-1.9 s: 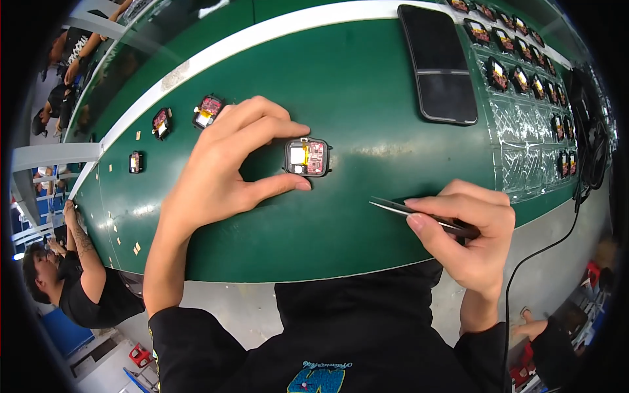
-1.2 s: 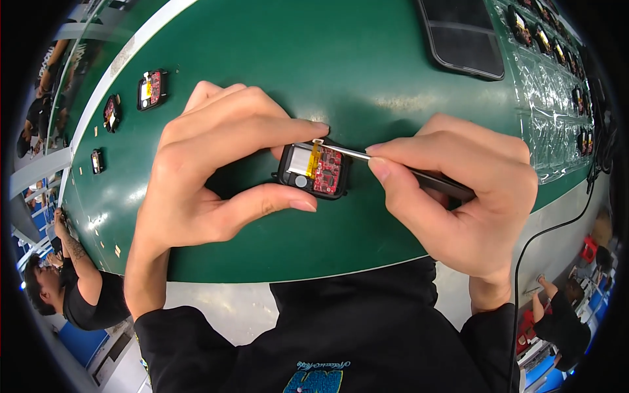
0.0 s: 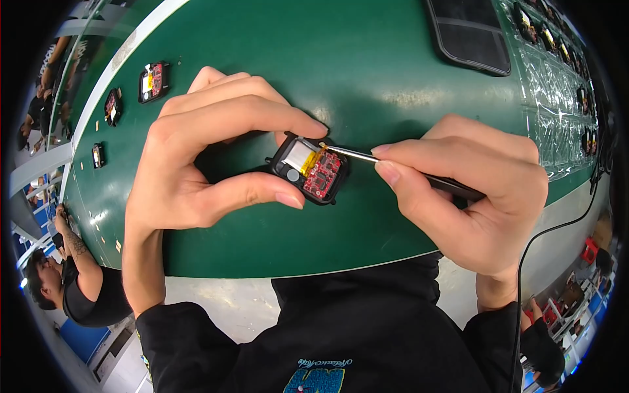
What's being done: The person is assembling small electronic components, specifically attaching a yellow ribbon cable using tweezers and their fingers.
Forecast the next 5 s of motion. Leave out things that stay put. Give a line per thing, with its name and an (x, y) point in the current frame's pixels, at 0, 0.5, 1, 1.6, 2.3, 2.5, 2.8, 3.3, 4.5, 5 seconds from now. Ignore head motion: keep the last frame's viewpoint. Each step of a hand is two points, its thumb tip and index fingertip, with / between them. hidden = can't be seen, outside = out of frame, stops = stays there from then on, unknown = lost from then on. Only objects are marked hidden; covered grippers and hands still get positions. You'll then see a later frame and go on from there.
metal tweezers with black grip: (403, 172) (401, 174) (397, 178) (416, 222) (386, 215) (405, 213) (405, 208) (428, 193) (413, 179) (414, 179)
open smartwatch case with red circuit board: (310, 169) (309, 172) (308, 172) (293, 133) (566, 87) (573, 90) stops
open smartwatch case with red circuit board: (152, 82) (152, 82) (152, 82) (152, 82) (152, 82) (152, 83) (150, 85) (331, 142) (324, 177) (324, 174)
left hand: (297, 230)/(292, 129) (299, 228)/(293, 138) (297, 228)/(294, 139) (277, 162)/(279, 95) (550, 69)/(565, 73) outside/(515, 5) (158, 76)/(148, 46) (321, 177)/(300, 121) (311, 234)/(315, 133) (308, 237)/(312, 133)
right hand: (399, 169)/(389, 156) (394, 168)/(380, 157) (390, 173)/(379, 164) (403, 224)/(407, 213) (381, 223)/(379, 213) (396, 216)/(392, 206) (395, 215)/(391, 199) (415, 191)/(415, 176) (411, 174)/(402, 160) (410, 175)/(403, 162)

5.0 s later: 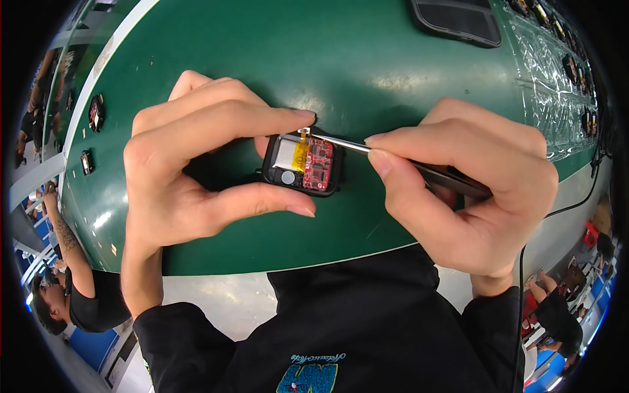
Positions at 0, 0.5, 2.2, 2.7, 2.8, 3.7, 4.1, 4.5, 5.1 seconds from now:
metal tweezers with black grip: (399, 162) (400, 163) (399, 168) (397, 171) (398, 171) (397, 172) (394, 173) (395, 177) (412, 214)
open smartwatch case with red circuit board: (303, 162) (305, 162) (300, 176) (298, 180) (298, 180) (295, 181) (297, 178) (298, 181) (290, 155)
left hand: (290, 229)/(287, 119) (290, 229)/(290, 116) (288, 236)/(284, 128) (285, 241)/(283, 138) (289, 240)/(285, 141) (292, 231)/(285, 142) (292, 230)/(286, 140) (292, 229)/(289, 141) (294, 182)/(290, 118)
right hand: (395, 158)/(385, 144) (395, 155)/(384, 144) (396, 165)/(380, 151) (391, 164)/(373, 151) (395, 165)/(378, 151) (391, 164)/(370, 150) (391, 167)/(369, 157) (393, 170)/(375, 160) (398, 216)/(398, 211)

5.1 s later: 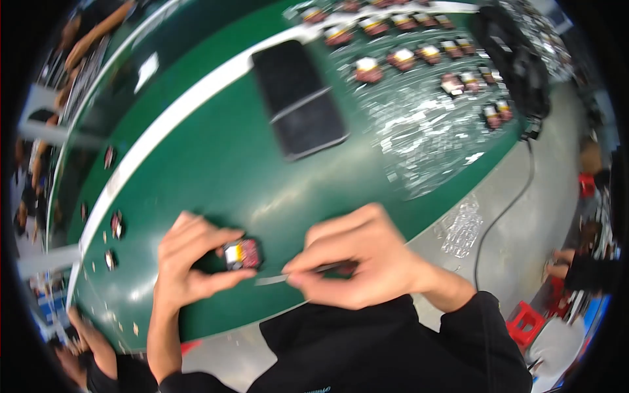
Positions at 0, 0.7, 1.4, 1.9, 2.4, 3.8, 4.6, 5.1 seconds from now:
metal tweezers with black grip: (307, 273) (286, 283) (295, 272) (309, 263) (300, 235) (296, 237) (297, 238) (298, 241)
open smartwatch case with red circuit board: (241, 254) (465, 129) (474, 127) stops
open smartwatch case with red circuit board: (109, 157) (109, 157) (117, 143) (239, 237) (249, 243) (246, 248) stops
left hand: (252, 270)/(237, 233) (455, 137)/(470, 115) (126, 137)/(118, 125) (241, 257)/(238, 202) (254, 272)/(239, 222) (247, 286)/(234, 224) (251, 284)/(235, 233) (250, 281)/(235, 231)
right hand: (301, 276)/(293, 273) (285, 290)/(284, 283) (290, 280)/(281, 274) (300, 264)/(293, 257) (293, 235)/(292, 231) (294, 234)/(280, 229) (296, 235)/(282, 232) (293, 239)/(280, 235)

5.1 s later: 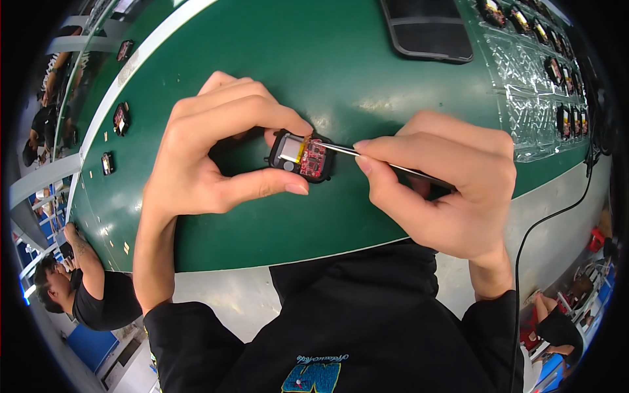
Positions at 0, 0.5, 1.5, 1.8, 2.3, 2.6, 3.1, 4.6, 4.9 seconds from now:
metal tweezers with black grip: (387, 163) (385, 208) (394, 196) (399, 186) (406, 166) (400, 148) (391, 146) (390, 154) (392, 157)
open smartwatch case with red circuit board: (301, 155) (342, 84) (537, 70) stops
open smartwatch case with red circuit board: (125, 50) (125, 50) (135, 31) (233, 61) (302, 123) (312, 138) (316, 150) (306, 159) (307, 162)
left hand: (296, 204)/(295, 131) (334, 120)/(339, 49) (155, 28)/(154, 16) (248, 90)/(259, 37) (298, 168)/(287, 85) (306, 174)/(305, 109) (306, 199)/(303, 118) (299, 216)/(294, 123) (301, 220)/(296, 128)
right hand: (378, 159)/(368, 147) (373, 219)/(368, 208) (381, 200)/(372, 188) (387, 186)/(383, 175) (390, 168)/(386, 155) (389, 142)/(386, 130) (383, 147)/(378, 134) (389, 153)/(375, 140) (387, 155)/(375, 145)

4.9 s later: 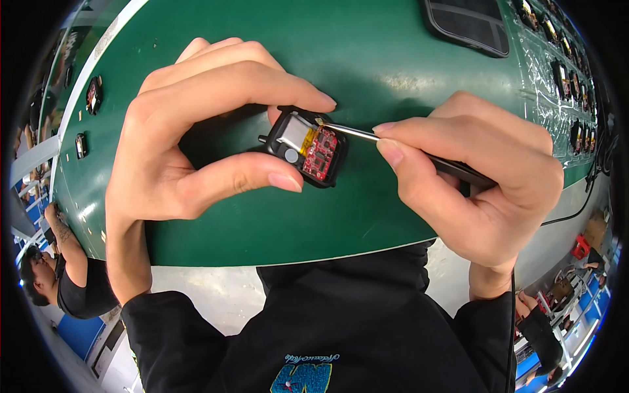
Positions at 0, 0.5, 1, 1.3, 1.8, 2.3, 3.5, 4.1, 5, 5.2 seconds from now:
metal tweezers with black grip: (411, 150) (409, 152) (406, 153) (407, 155) (410, 158) (404, 161) (398, 216) (408, 203) (410, 182) (419, 189)
open smartwatch case with red circuit board: (307, 147) (301, 149) (302, 148) (304, 152) (304, 153) (306, 161) (455, 31) (564, 136) stops
open smartwatch case with red circuit board: (69, 75) (69, 75) (69, 75) (69, 75) (69, 75) (69, 75) (69, 75) (69, 75) (101, 15) (178, 4)
left hand: (296, 220)/(294, 104) (291, 218)/(287, 111) (292, 220)/(286, 110) (295, 224)/(286, 110) (298, 222)/(289, 111) (299, 220)/(293, 123) (407, 72)/outside (502, 25)/(521, 18) (115, 11)/outside (205, 33)/outside
right hand: (404, 147)/(393, 134) (405, 152)/(397, 133) (403, 147)/(391, 130) (407, 153)/(392, 136) (406, 155)/(396, 139) (396, 157)/(384, 138) (386, 227)/(382, 216) (394, 205)/(389, 194) (394, 184)/(392, 168) (402, 187)/(400, 172)

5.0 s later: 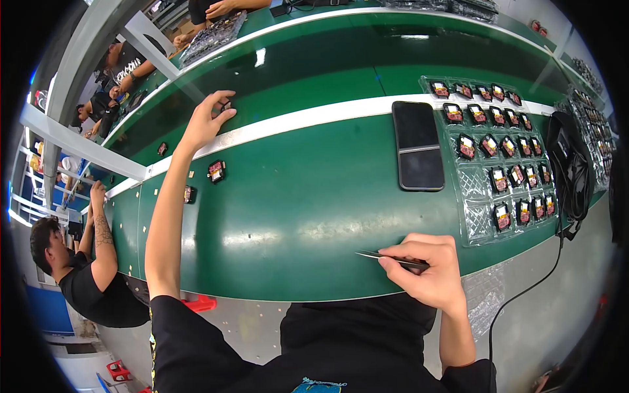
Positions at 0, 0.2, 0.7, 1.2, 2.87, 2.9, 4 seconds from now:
metal tweezers with black grip: (393, 259) (397, 262) (395, 258) (386, 239) (384, 242) (384, 242) (370, 244)
open smartwatch case with red circuit board: (222, 106) (298, 152) (338, 218) (346, 233) (340, 235) stops
left hand: (233, 112)/(233, 95) (304, 173)/(310, 144) (323, 242)/(336, 201) (333, 258)/(343, 217) (326, 266)/(336, 217) (327, 266)/(336, 218) (326, 258)/(334, 220)
right hand: (385, 260)/(384, 252) (389, 262)/(387, 254) (390, 257)/(389, 249) (381, 239)/(379, 233) (383, 243)/(377, 234) (383, 243)/(377, 234) (375, 245)/(368, 239)

